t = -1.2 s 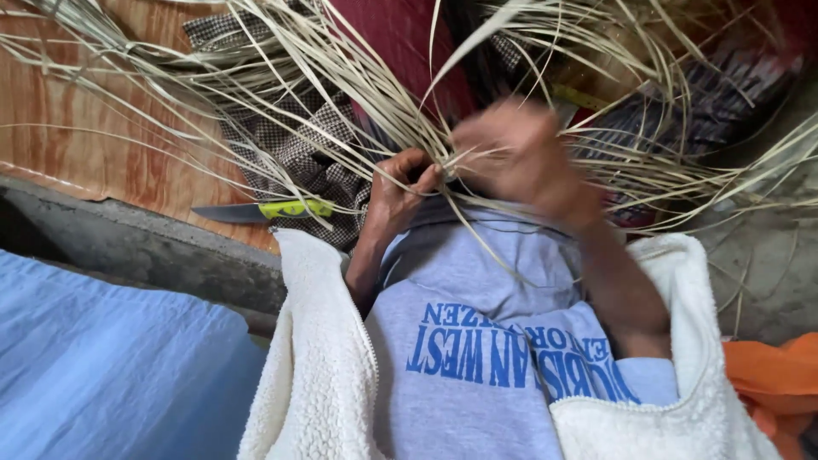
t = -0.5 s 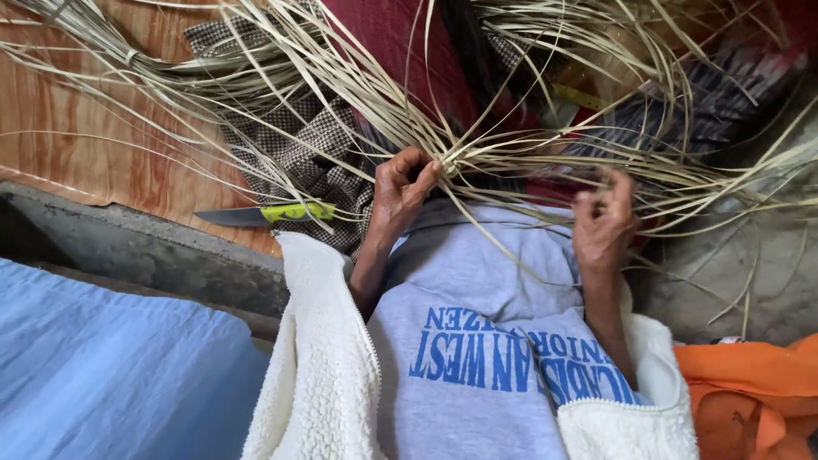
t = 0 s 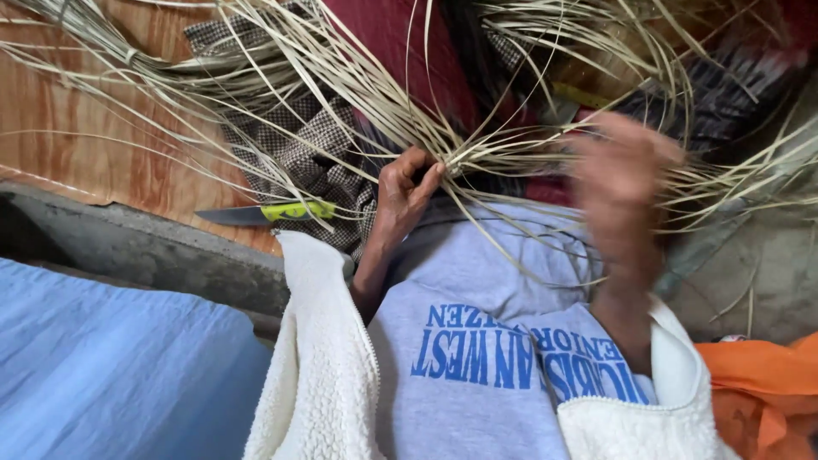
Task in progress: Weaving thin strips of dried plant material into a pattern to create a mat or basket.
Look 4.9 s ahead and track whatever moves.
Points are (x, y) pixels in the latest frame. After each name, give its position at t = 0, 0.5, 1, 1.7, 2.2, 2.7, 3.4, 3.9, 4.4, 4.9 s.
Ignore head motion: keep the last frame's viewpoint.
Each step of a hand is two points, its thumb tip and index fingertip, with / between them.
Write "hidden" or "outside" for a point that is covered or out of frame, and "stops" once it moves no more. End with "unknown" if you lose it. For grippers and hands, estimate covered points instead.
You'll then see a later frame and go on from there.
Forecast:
right hand: (576, 154)/(572, 150) (452, 157)/(477, 155) (452, 219)/(468, 235) (458, 159)/(477, 154) (468, 166)/(483, 161) (451, 225)/(469, 225) (473, 218)/(470, 224) (479, 191)/(486, 193) (465, 185)/(473, 186) (457, 205)/(465, 213)

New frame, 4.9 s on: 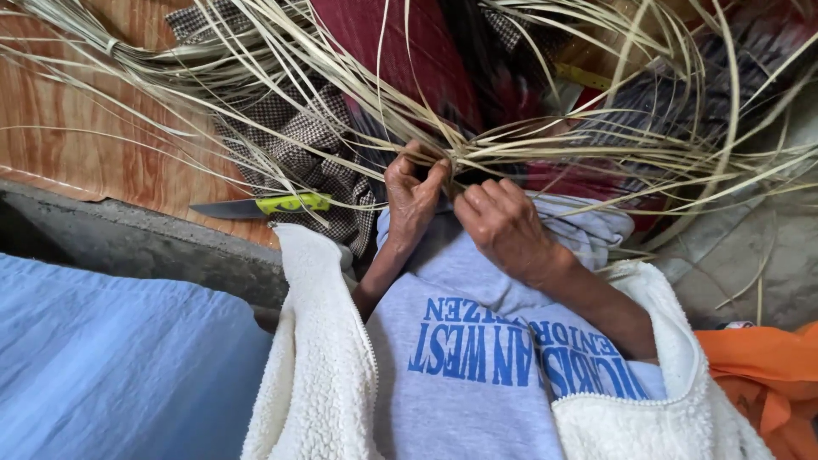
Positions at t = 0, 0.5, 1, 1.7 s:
left hand: (450, 162)/(448, 162) (452, 167)/(446, 171) (465, 163)/(455, 157) (451, 162)/(428, 145)
right hand: (457, 199)/(465, 208) (469, 202)/(460, 200) (476, 161)/(468, 156) (403, 214)/(405, 222)

